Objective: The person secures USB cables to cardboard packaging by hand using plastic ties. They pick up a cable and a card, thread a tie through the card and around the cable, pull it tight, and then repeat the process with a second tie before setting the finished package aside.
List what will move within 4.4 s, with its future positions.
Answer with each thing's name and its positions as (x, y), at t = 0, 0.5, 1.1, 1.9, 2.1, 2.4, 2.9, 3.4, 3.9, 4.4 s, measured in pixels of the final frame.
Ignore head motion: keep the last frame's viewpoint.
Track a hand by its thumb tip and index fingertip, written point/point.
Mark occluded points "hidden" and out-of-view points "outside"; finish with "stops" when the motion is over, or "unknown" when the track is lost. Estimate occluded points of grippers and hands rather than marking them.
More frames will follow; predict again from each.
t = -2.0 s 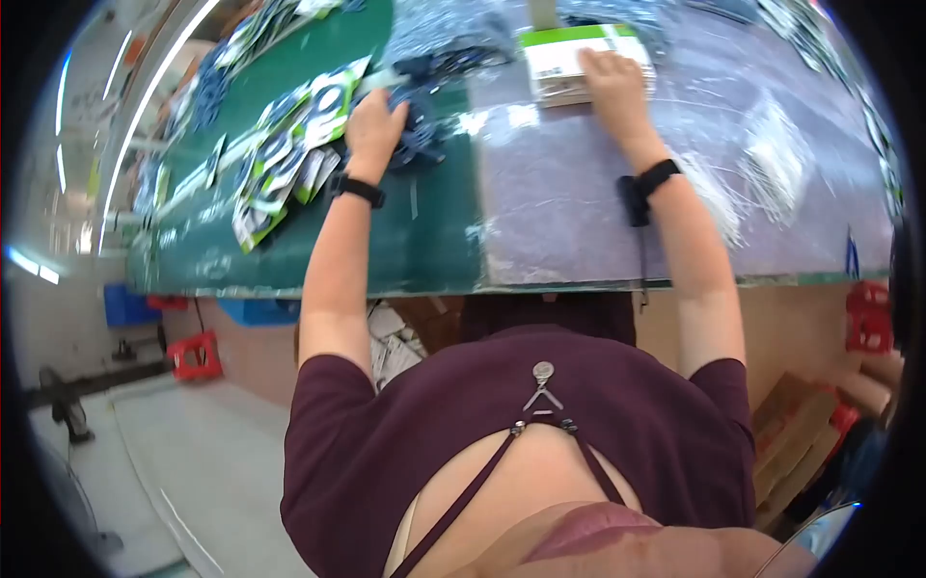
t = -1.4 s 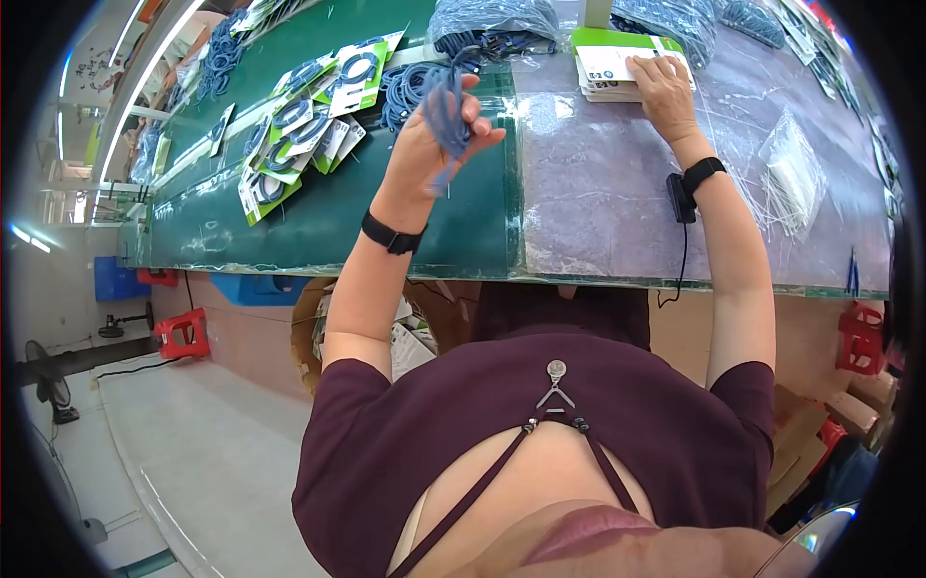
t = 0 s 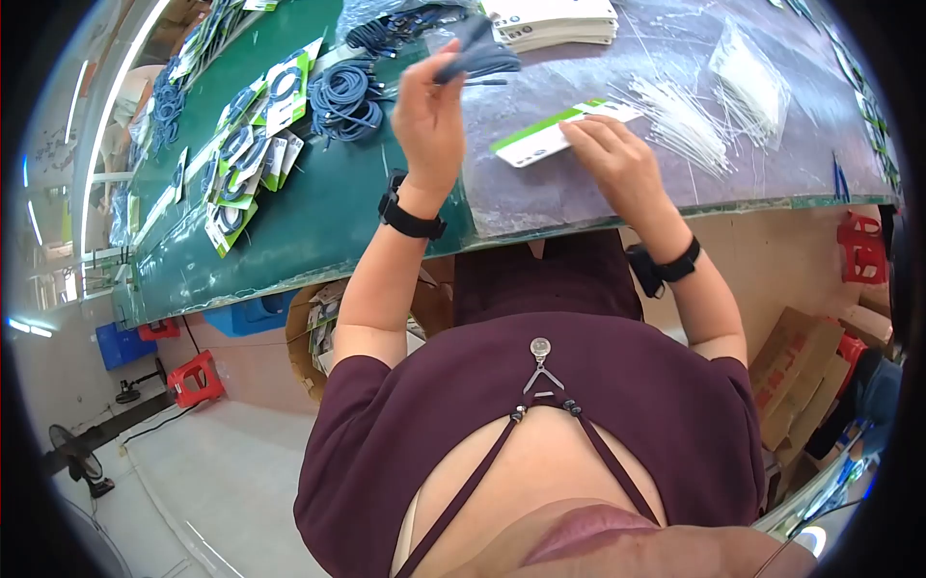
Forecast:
coiled blue USB cable: (475, 61) (534, 148) (521, 143) (532, 150) (540, 160) (543, 165) (546, 171) (540, 167) (536, 163) (529, 163)
green and white packaging card: (564, 130) (547, 132) (537, 137) (540, 163) (540, 168) (542, 171) (550, 176) (545, 176) (542, 173) (528, 167)
left hand: (463, 80)/(457, 69) (508, 164)/(529, 142) (501, 151)/(526, 142) (526, 175)/(530, 156) (531, 181)/(533, 161) (538, 185)/(532, 162) (542, 186)/(535, 165) (540, 186)/(534, 165) (539, 189)/(532, 169) (519, 181)/(520, 161)
right hand: (587, 142)/(573, 121) (557, 164)/(546, 144) (551, 173)/(538, 152) (558, 187)/(541, 172) (552, 165)/(546, 140) (552, 147)/(551, 131) (543, 119)/(538, 109) (533, 116)/(529, 101) (552, 182)/(545, 173) (549, 195)/(530, 173)

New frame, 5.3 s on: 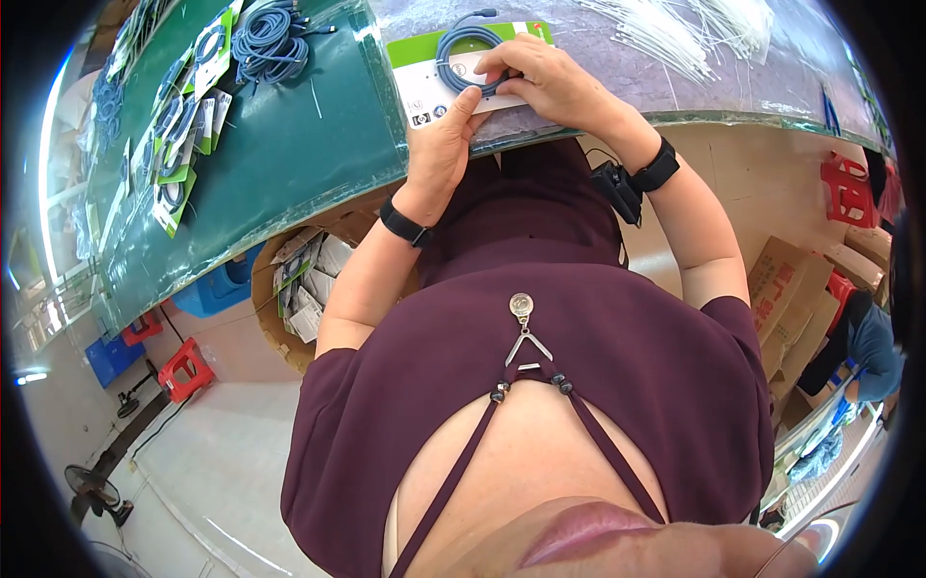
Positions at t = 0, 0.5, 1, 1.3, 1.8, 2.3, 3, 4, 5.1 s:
coiled blue USB cable: (472, 61) (471, 51) (465, 53) (445, 32) (411, 5) (412, 1) (410, 5) hidden hidden
green and white packaging card: (472, 71) (474, 64) (478, 64) (486, 32) outside outside outside (297, 49) (287, 67)
white plastic zip tie: hidden hidden hidden outside (510, 55) (491, 43) (487, 46) (412, 54) (402, 64)
left hand: (473, 91)/(464, 65) (472, 80)/(457, 55) (467, 79)/(454, 56) (447, 62)/(447, 47) (410, 29)/(431, 19) (409, 28)/(434, 17) (408, 33)/(430, 23) (351, 38)/(352, 21) (345, 44)/(339, 28)
right hand: (504, 88)/(484, 69) (525, 68)/(518, 43) outside outside (540, 63)/(530, 52) (517, 48)/(507, 37) (509, 50)/(500, 39) (475, 36)/(468, 24) (464, 47)/(457, 40)

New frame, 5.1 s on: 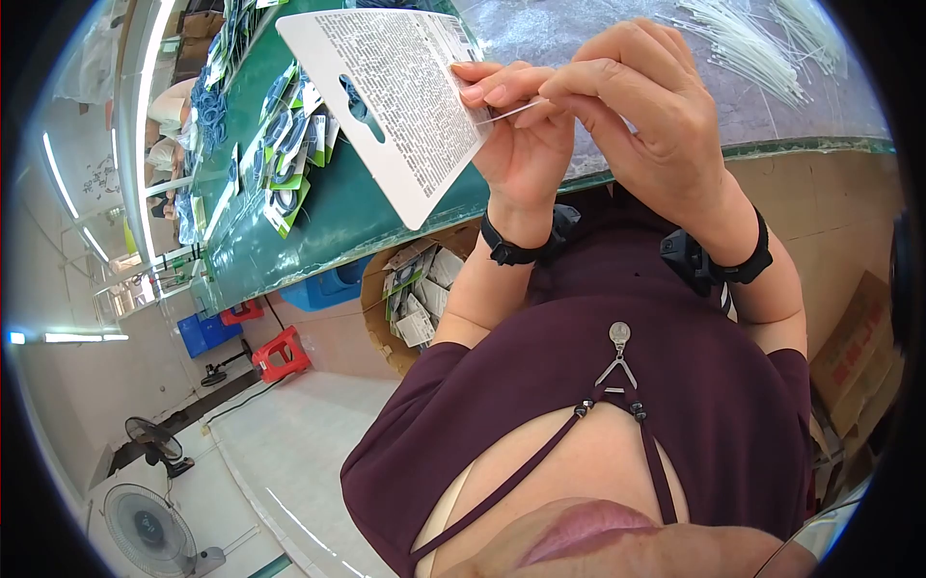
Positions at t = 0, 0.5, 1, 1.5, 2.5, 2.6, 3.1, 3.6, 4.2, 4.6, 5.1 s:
coiled blue USB cable: hidden (476, 34) (542, 22) (579, 27) (776, 95) (778, 97) (817, 142) (821, 168) (768, 106) (612, 10) (592, 1)
green and white packaging card: (398, 104) (541, 46) (585, 37) (593, 40) (681, 102) (681, 101) (699, 119) (696, 118) (683, 106) (593, 10) (581, 7)
white plastic zip tie: (511, 111) (508, 109) (582, 109) (606, 95) hidden hidden hidden hidden hidden (624, 30) (621, 22)
left hand: (452, 82)/(444, 68) (489, 73)/(519, 40) (559, 60)/(550, 37) (583, 67)/(568, 38) (651, 135)/(660, 95) (647, 133)/(660, 92) (635, 128)/(666, 107) (633, 123)/(669, 106) (633, 111)/(647, 83) (595, 52)/(571, 15) (584, 44)/(546, 2)
right hand: (567, 92)/(560, 88) (571, 96)/(556, 72) (676, 79)/(670, 55) (627, 81)/(606, 59) (644, 129)/(639, 93) (642, 132)/(636, 92) (634, 141)/(610, 85) (643, 159)/(621, 112) (682, 113)/(685, 94) (650, 61)/(656, 43) (641, 40)/(630, 18)

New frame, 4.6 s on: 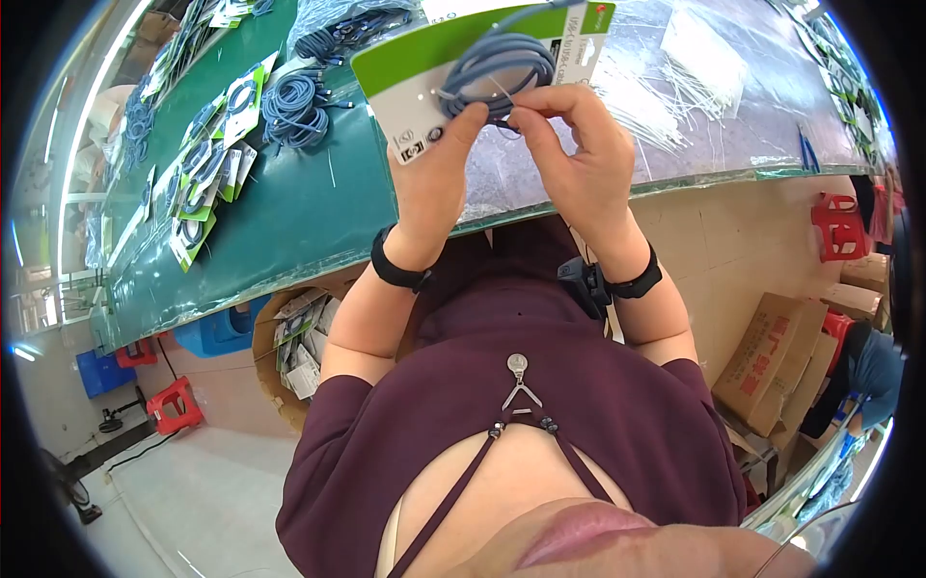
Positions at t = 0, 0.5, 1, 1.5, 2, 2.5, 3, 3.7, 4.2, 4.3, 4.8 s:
coiled blue USB cable: (498, 75) (485, 68) (490, 70) (481, 68) (474, 72) (475, 71) (469, 69) (478, 78) (493, 87) (481, 84) (408, 80)
green and white packaging card: (483, 75) (475, 72) (474, 70) (471, 70) (463, 71) (467, 70) (458, 65) (461, 73) (479, 84) (466, 85) (397, 79)
white plastic zip tie: (503, 91) (504, 85) (501, 84) (493, 95) (495, 106) (493, 128) (496, 105) (487, 100) hidden hidden hidden
left hand: (479, 109)/(465, 79) (471, 103)/(449, 67) (473, 100)/(449, 62) (467, 102)/(449, 71) (459, 101)/(438, 68) (465, 105)/(442, 71) (461, 99)/(438, 66) (465, 105)/(438, 76) (479, 117)/(462, 97) (473, 119)/(454, 99) (412, 108)/(390, 87)
right hand: (521, 115)/(527, 100) (518, 99)/(511, 82) (521, 102)/(512, 84) (518, 108)/(511, 95) (508, 117)/(504, 101) (508, 122)/(508, 117) (512, 111)/(513, 100) (506, 106)/(505, 98) (509, 104)/(506, 93) (497, 102)/(495, 94) (422, 106)/(414, 95)

